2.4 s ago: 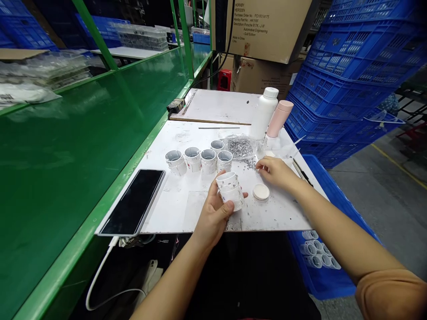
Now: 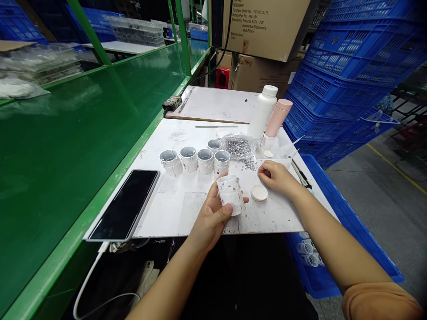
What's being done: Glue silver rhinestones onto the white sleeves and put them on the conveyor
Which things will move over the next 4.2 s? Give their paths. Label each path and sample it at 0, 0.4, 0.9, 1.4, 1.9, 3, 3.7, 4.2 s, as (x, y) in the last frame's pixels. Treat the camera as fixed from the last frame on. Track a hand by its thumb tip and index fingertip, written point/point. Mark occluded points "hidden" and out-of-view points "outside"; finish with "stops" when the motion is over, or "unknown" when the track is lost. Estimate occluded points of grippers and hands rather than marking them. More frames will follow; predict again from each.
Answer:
white cylindrical sleeve: (230, 195) (234, 194) (241, 195) (241, 195) (243, 201) (236, 202) stops
left hand: (234, 203)/(226, 175) (235, 199)/(227, 174) (238, 200)/(230, 177) (239, 200)/(223, 172) (229, 191)/(240, 187) (225, 186)/(239, 192) (228, 187)/(241, 186) (228, 188)/(243, 187)
right hand: (261, 174)/(260, 177) (266, 178)/(265, 181) (263, 188)/(260, 193) (264, 186)/(263, 190) (266, 182)/(265, 186) (251, 192)/(254, 194) (254, 191)/(256, 194) (256, 189)/(256, 186)

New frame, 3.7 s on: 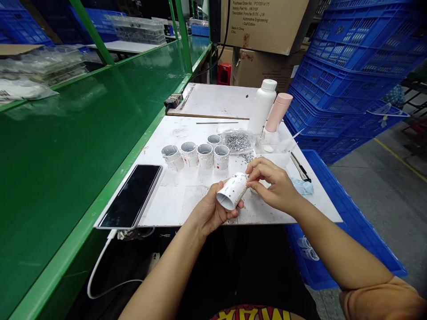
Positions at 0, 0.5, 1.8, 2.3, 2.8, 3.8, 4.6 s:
white cylindrical sleeve: (232, 191) (232, 191) hidden outside hidden hidden hidden
white cylindrical sleeve: (173, 157) (173, 157) (173, 157) (173, 157) (173, 157) (192, 182) (243, 196)
translucent glue squeeze bottle: (285, 152) (285, 152) (285, 152) (285, 152) (285, 152) (329, 168) (295, 188)
right hand: (250, 183)/(252, 185) (252, 181)/(252, 178) (315, 162)/(326, 153) (306, 165)/(314, 155) (285, 164)/(294, 149) (317, 163)/(312, 156) (292, 185)/(273, 183)

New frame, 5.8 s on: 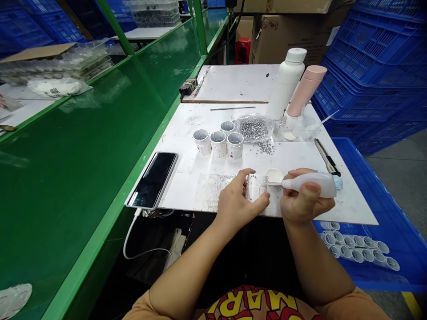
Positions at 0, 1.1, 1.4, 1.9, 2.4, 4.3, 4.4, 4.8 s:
translucent glue squeeze bottle: (312, 185) (329, 175) (320, 180) (310, 181) (308, 180) (313, 182) stops
left hand: (266, 196)/(255, 173) (256, 185)/(244, 168) (250, 184)/(245, 165) (251, 184)/(247, 166) (252, 184)/(247, 167) (253, 192)/(248, 163) stops
right hand: (309, 180)/(289, 177) (342, 174)/(307, 168) (322, 176)/(296, 171) (307, 178)/(288, 171) (305, 177)/(286, 170) (309, 179)/(290, 171) (308, 179)/(289, 171) (305, 179)/(287, 172)

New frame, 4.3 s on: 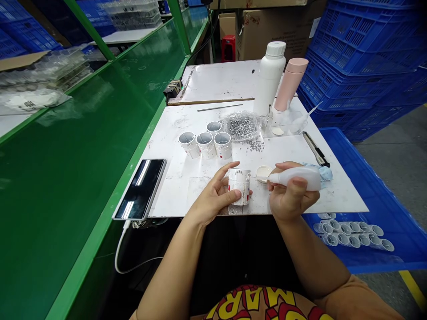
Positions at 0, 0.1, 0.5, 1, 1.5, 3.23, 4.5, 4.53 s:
translucent glue squeeze bottle: (298, 179) (297, 179) (296, 179) (316, 171) (307, 176) (295, 131) (289, 131) (289, 131)
left hand: (243, 193)/(237, 164) (242, 193)/(236, 164) (242, 194)/(236, 163) (235, 190)/(231, 162) (238, 192)/(236, 163) (232, 188)/(229, 161) stops
right hand: (295, 176)/(277, 169) (293, 176)/(275, 169) (291, 176)/(274, 170) (326, 168)/(295, 162) (307, 173)/(283, 167) (291, 139)/(295, 132) (268, 147)/(265, 151) (268, 147)/(264, 150)

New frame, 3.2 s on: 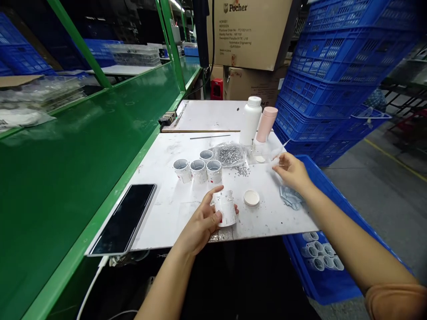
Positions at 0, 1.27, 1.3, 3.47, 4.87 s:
right hand: (272, 167)/(275, 162) (254, 174)/(252, 177) (254, 173)/(252, 176) (255, 194)/(254, 199) (255, 194)/(254, 199)

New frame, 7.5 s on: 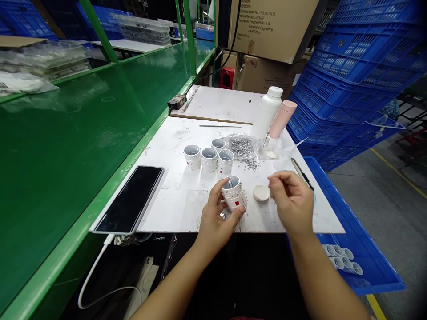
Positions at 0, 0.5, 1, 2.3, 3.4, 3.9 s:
right hand: (268, 179)/(266, 181) (247, 169)/(245, 171) (267, 178)/(265, 181) (273, 183)/(269, 184) (265, 190)/(263, 193) (268, 184)/(265, 187)

